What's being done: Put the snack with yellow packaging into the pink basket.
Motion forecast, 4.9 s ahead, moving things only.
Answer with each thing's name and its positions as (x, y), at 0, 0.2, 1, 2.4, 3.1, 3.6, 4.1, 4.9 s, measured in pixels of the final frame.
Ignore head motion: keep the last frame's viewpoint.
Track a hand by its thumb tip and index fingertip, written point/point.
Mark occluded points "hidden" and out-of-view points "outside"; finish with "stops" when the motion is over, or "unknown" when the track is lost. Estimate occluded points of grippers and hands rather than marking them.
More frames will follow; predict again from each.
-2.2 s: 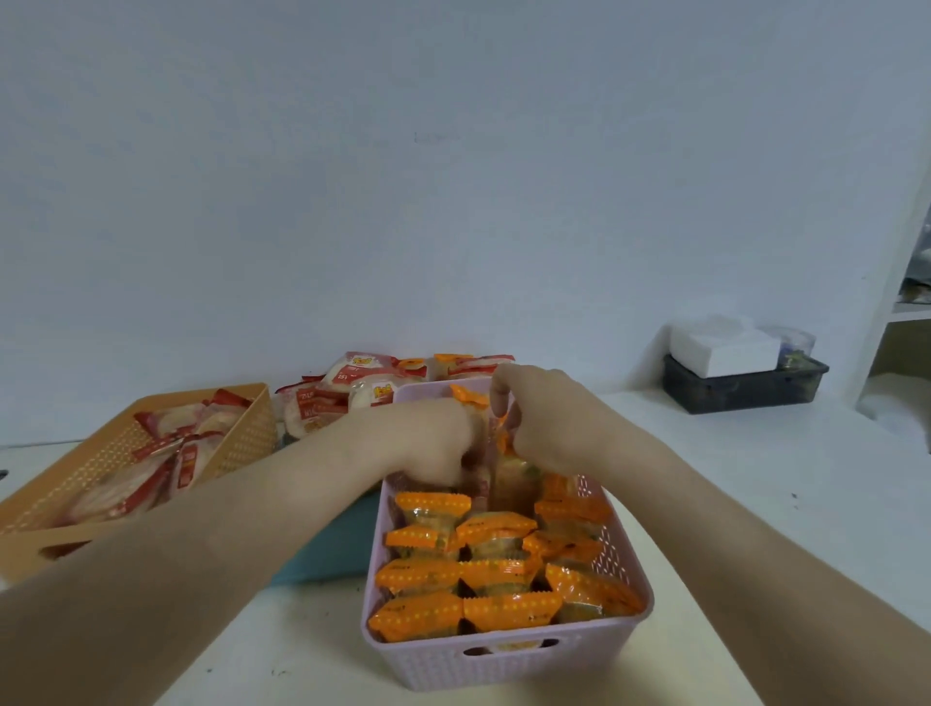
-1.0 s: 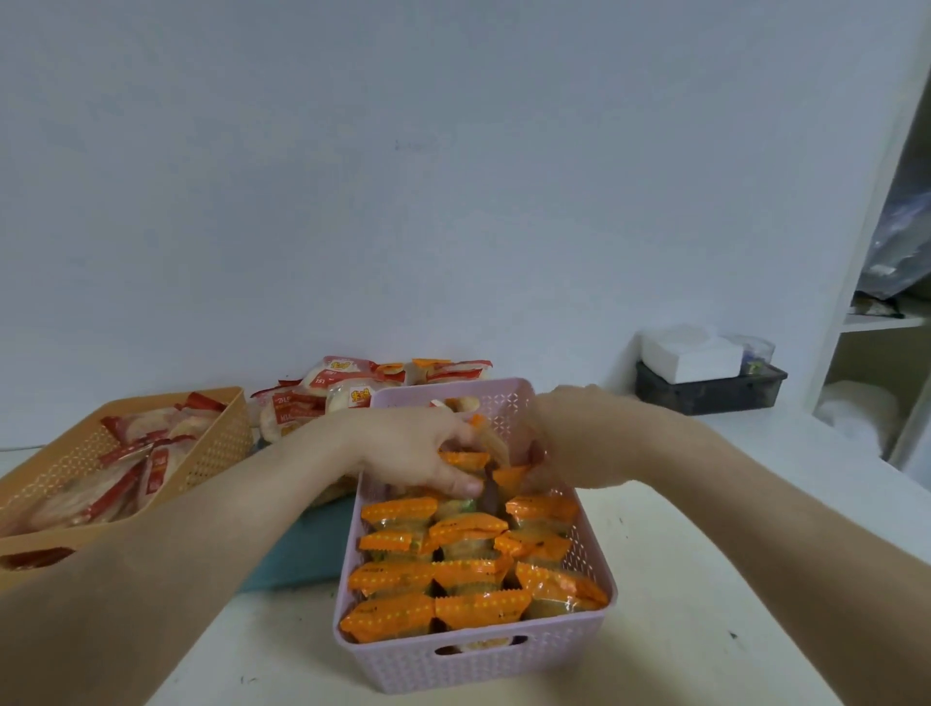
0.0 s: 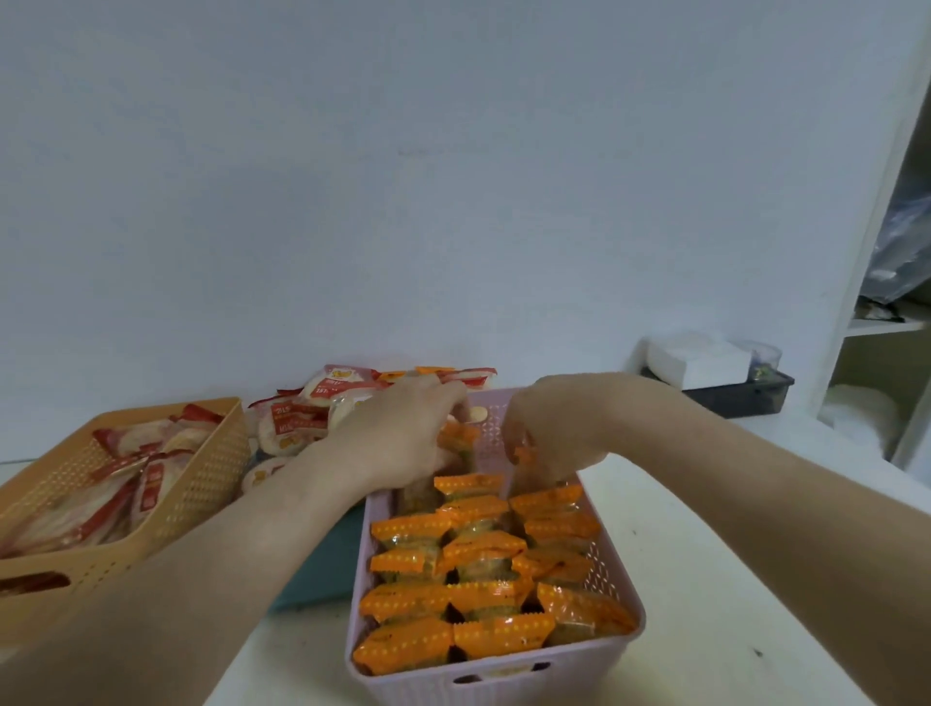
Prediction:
yellow-orange snack packet: (531, 469) (523, 476) hidden (531, 533) stops
yellow-orange snack packet: (457, 444) (456, 449) hidden (408, 545) stops
yellow-orange snack packet: hidden hidden hidden (425, 377) (425, 377) (446, 369) (424, 378) (440, 348)
yellow-orange snack packet: hidden hidden hidden hidden (493, 422) (491, 422) (514, 392) (516, 424)
yellow-orange snack packet: hidden hidden hidden hidden hidden (548, 441) (548, 441) (523, 415)
left hand: (459, 450)/(471, 421) (468, 441)/(471, 426) (414, 494)/(413, 475) (394, 435)/(406, 422) (389, 381)/(409, 384) (423, 371)/(449, 358) (407, 367)/(409, 369) (422, 340)/(433, 332)
right hand: (523, 469)/(526, 461) (491, 454)/(510, 452) (444, 451)/(469, 454) (514, 406)/(522, 367) (529, 378)/(528, 373) (486, 439)/(489, 403) (515, 390)/(517, 387) (527, 447)/(532, 430)

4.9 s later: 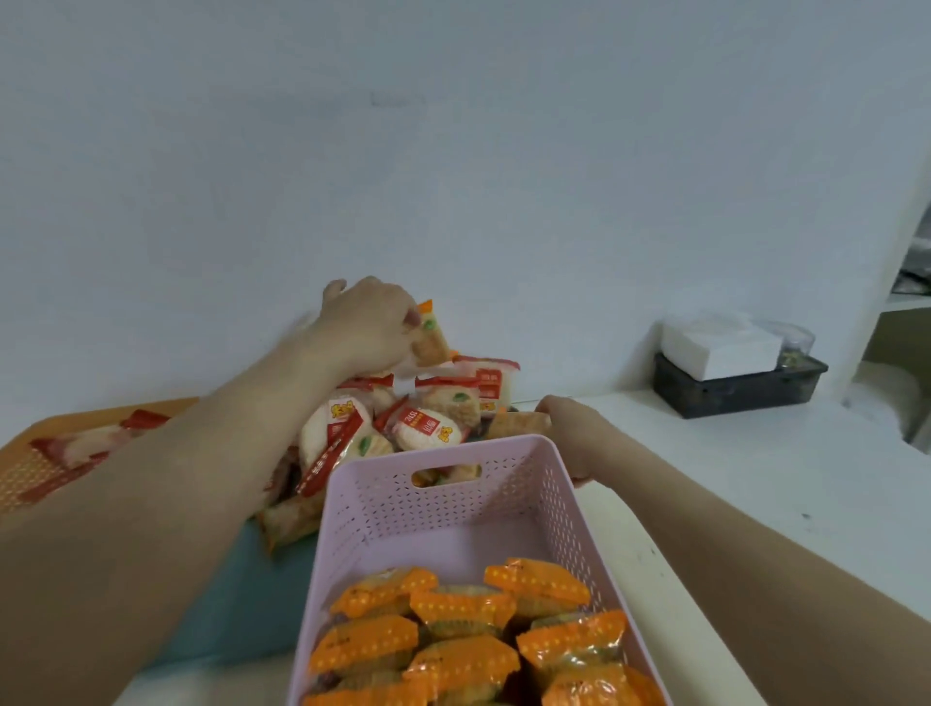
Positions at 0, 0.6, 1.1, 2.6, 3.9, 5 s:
yellow-orange snack packet: (429, 338) (408, 420) (366, 552) (398, 535) (380, 529) (380, 529)
yellow-orange snack packet: (516, 425) (510, 309) (416, 396) (442, 555) hidden hidden
yellow-orange snack packet: (527, 427) (494, 402) (420, 513) hidden hidden hidden
yellow-orange snack packet: (291, 521) (291, 521) hidden hidden (324, 507) (162, 622)
left hand: (407, 331)/(420, 320) (346, 386)/(375, 383) (361, 543)/(398, 529) (445, 554)/(458, 470) (328, 452)/(313, 440) (255, 427)/(291, 437)
right hand: (529, 451)/(535, 430) (523, 360)/(520, 306) (445, 453)/(425, 400) (434, 574)/(381, 509) (340, 444)/(338, 405) (354, 416)/(348, 396)

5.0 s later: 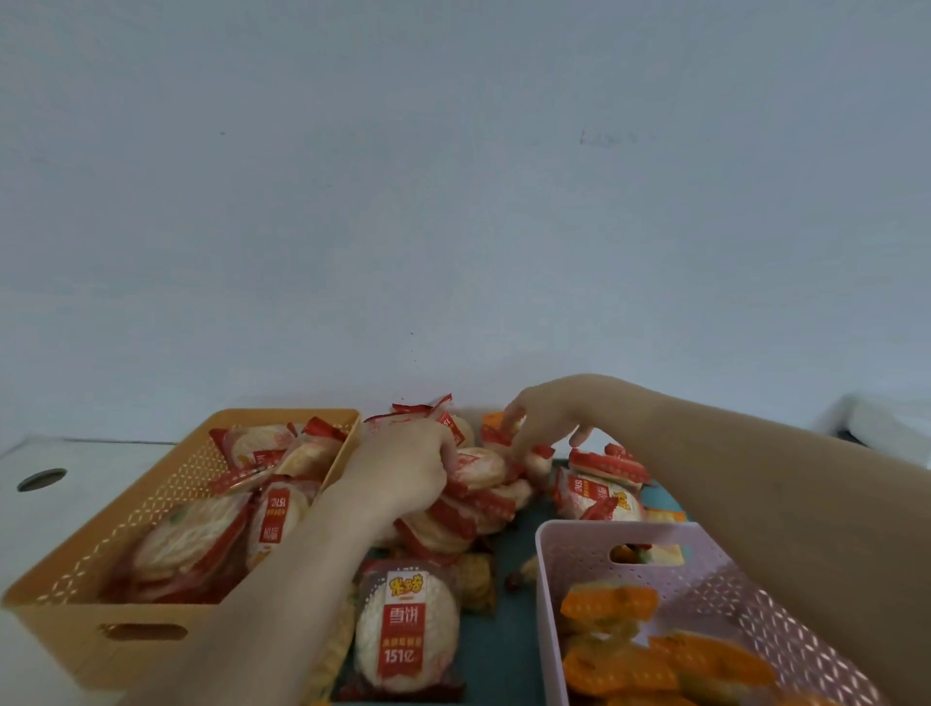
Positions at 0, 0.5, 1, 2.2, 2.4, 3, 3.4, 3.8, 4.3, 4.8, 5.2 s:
yellow-orange snack packet: (495, 428) (502, 413) (432, 509) (667, 655) (760, 584) (670, 550) (750, 587) (789, 644) outside stops
yellow-orange snack packet: (335, 648) hidden hidden (590, 585) (774, 481) (614, 566) (671, 591) (698, 632) (696, 670) stops
yellow-orange snack packet: hidden hidden hidden hidden hidden hidden hidden hidden hidden (639, 521) (637, 502)
right hand: (512, 454)/(497, 430) (506, 418)/(493, 404) (418, 461)/(406, 446) (654, 576)/(598, 519) (734, 491)/(731, 449) (642, 602)/(621, 526) (737, 582)/(675, 517) (726, 624)/(666, 569) (812, 487)/(777, 476) (642, 531)/(636, 503) (642, 498)/(631, 503)

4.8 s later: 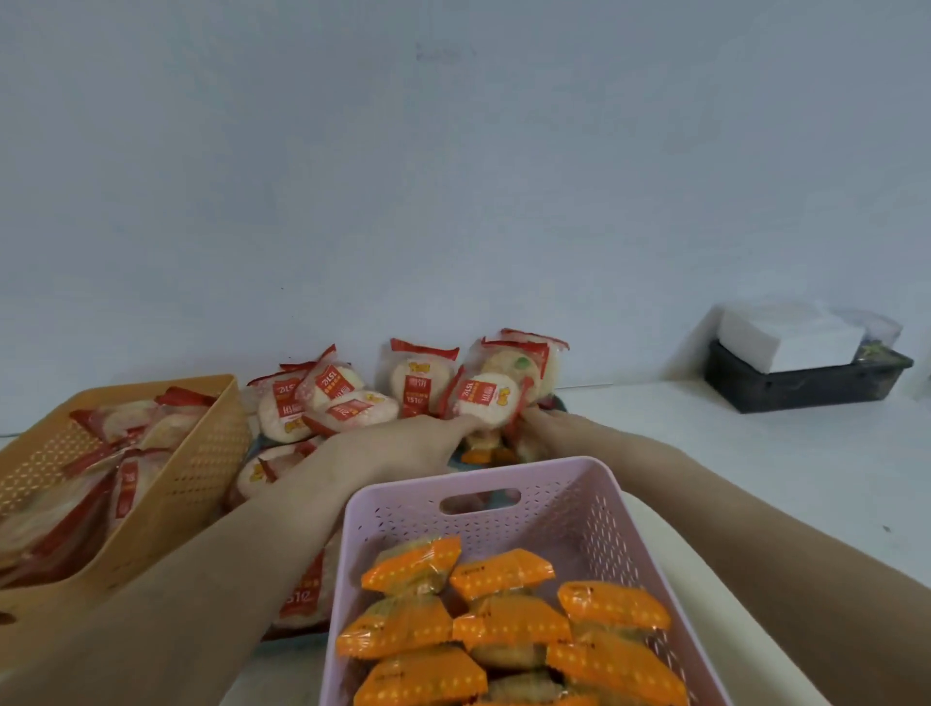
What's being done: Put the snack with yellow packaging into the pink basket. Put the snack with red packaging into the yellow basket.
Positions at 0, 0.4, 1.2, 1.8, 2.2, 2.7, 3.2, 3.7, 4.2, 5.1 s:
pink perforated basket: (509, 597) (509, 597) (509, 597) (509, 597) (509, 597) (545, 675) (686, 583) (773, 534) (820, 542) (820, 542)
yellow-orange snack packet: (480, 448) (484, 434) (491, 514) (502, 584) (467, 596) (497, 619) hidden hidden hidden hidden
yellow-orange snack packet: (518, 448) (509, 432) (577, 524) (582, 550) (585, 568) (589, 591) hidden hidden hidden hidden
yellow-orange snack packet: (360, 517) (360, 517) (360, 517) (360, 517) (360, 517) (360, 517) (360, 517) (360, 517) (366, 511) (378, 500)
red-wrapped round rice cracker: (308, 590) (308, 590) (308, 590) (308, 590) (308, 590) (308, 590) (308, 590) (308, 590) (342, 539) (477, 546)
left hand: (482, 487)/(498, 429) (500, 442)/(480, 412) (547, 460)/(478, 478) (506, 519)/(519, 531) (494, 666)/(474, 511) outside/(390, 658) (580, 604)/(607, 532) (689, 483)/(707, 448) (364, 522)/(337, 473) (355, 516)/(377, 500)
right hand: (517, 457)/(519, 432) (512, 427)/(506, 434) (522, 453)/(539, 473) (501, 525)/(495, 509) (466, 593)/(471, 519) (623, 598)/(609, 544) (821, 532)/(762, 519) (824, 435)/(831, 472) (546, 459)/(526, 420) (408, 501)/(418, 427)

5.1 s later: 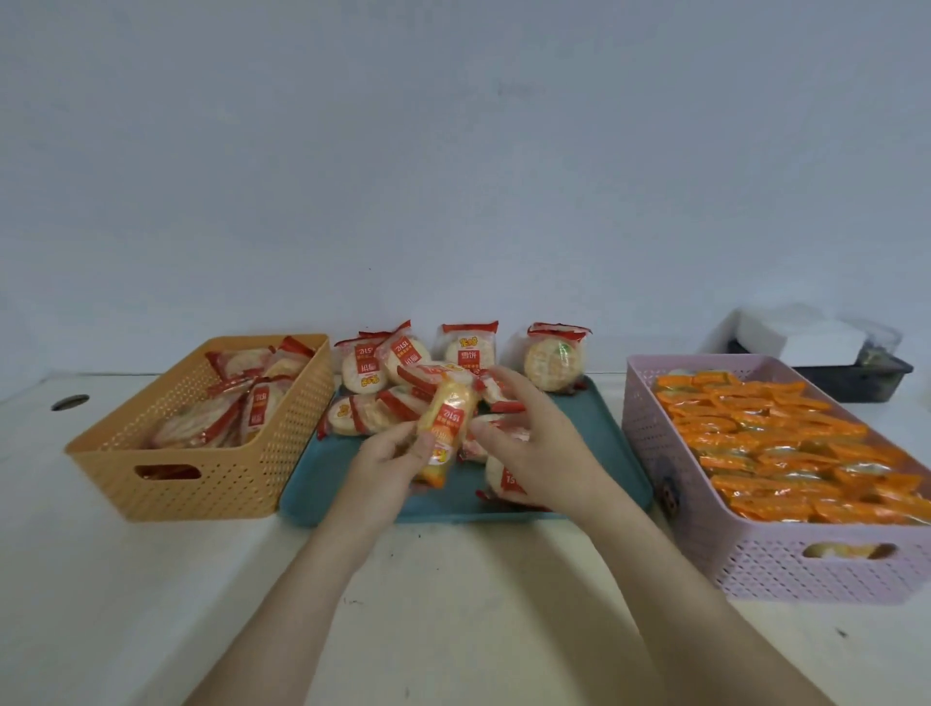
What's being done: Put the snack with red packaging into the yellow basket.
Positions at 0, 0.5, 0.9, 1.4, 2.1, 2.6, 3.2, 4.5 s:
yellow-orange snack packet: (445, 426) (680, 298) (673, 347) (683, 344) (739, 380) (703, 380) hidden hidden
red-wrapped round rice cracker: (381, 413) (381, 413) (381, 413) (381, 413) (381, 413) (381, 413) (381, 413) (255, 354)
left hand: (430, 434)/(444, 427) (619, 353)/(620, 333) (676, 380)/(667, 392) (668, 374)/(665, 381) (710, 360)/(694, 386) (752, 427)/(691, 369) (536, 397)/(540, 373) (269, 361)/(269, 355)
right hand: (474, 420)/(482, 371) (709, 284)/(682, 245) (686, 331)/(656, 321) (691, 313)/(677, 306) (749, 355)/(736, 352) (706, 386)/(703, 356) (591, 343)/(581, 318) (271, 367)/(298, 368)

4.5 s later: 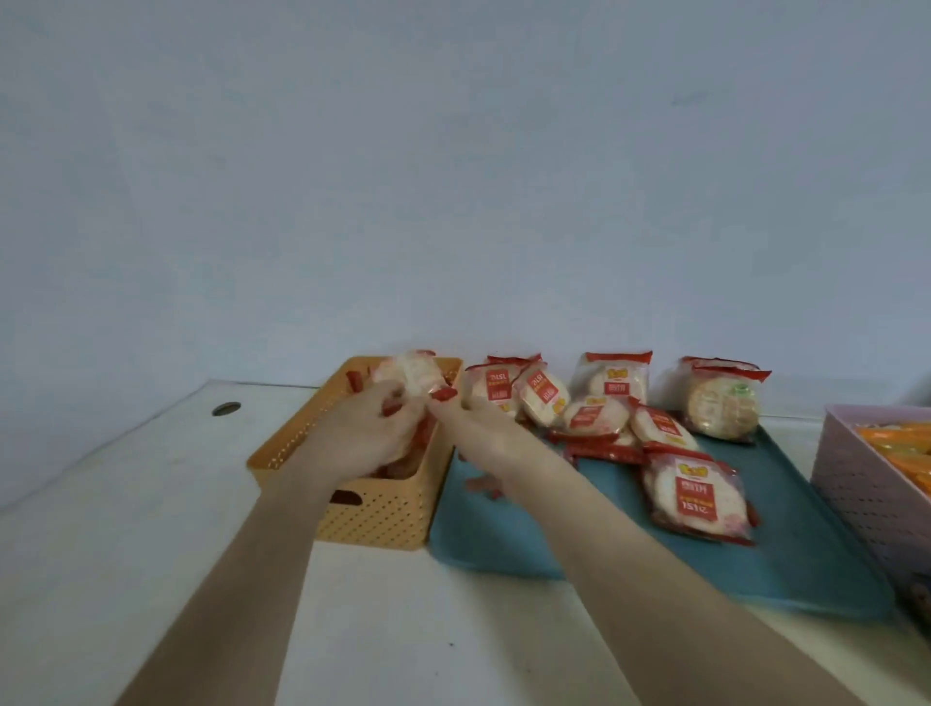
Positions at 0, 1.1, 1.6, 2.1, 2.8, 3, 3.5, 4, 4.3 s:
yellow perforated basket: (364, 459) (650, 610) (662, 604) stops
red-wrapped round rice cracker: (412, 380) (662, 568) (690, 558) (692, 578) (640, 622) (615, 614) (606, 630) (597, 663) (597, 663)
red-wrapped round rice cracker: hidden (681, 636) (681, 636) (699, 646) (737, 664) (758, 676) outside outside outside
red-wrapped round rice cracker: hidden hidden hidden hidden (723, 559) (723, 559) (723, 559) (681, 543) (717, 557)
left hand: (429, 389)/(423, 381) (631, 567)/(574, 583) (692, 690)/(645, 571) (616, 563)/(621, 496) (626, 634)/(665, 545) (595, 610)/(639, 525) (604, 626)/(561, 598) (620, 555)/(627, 555) (588, 539)/(573, 501)
right hand: (433, 395)/(448, 394) (753, 556)/(724, 523) (675, 576)/(677, 444) (727, 547)/(691, 544) (712, 568)/(684, 565) (728, 594)/(656, 576) (700, 628)/(724, 656) (675, 507)/(622, 460) (695, 500)/(643, 470)

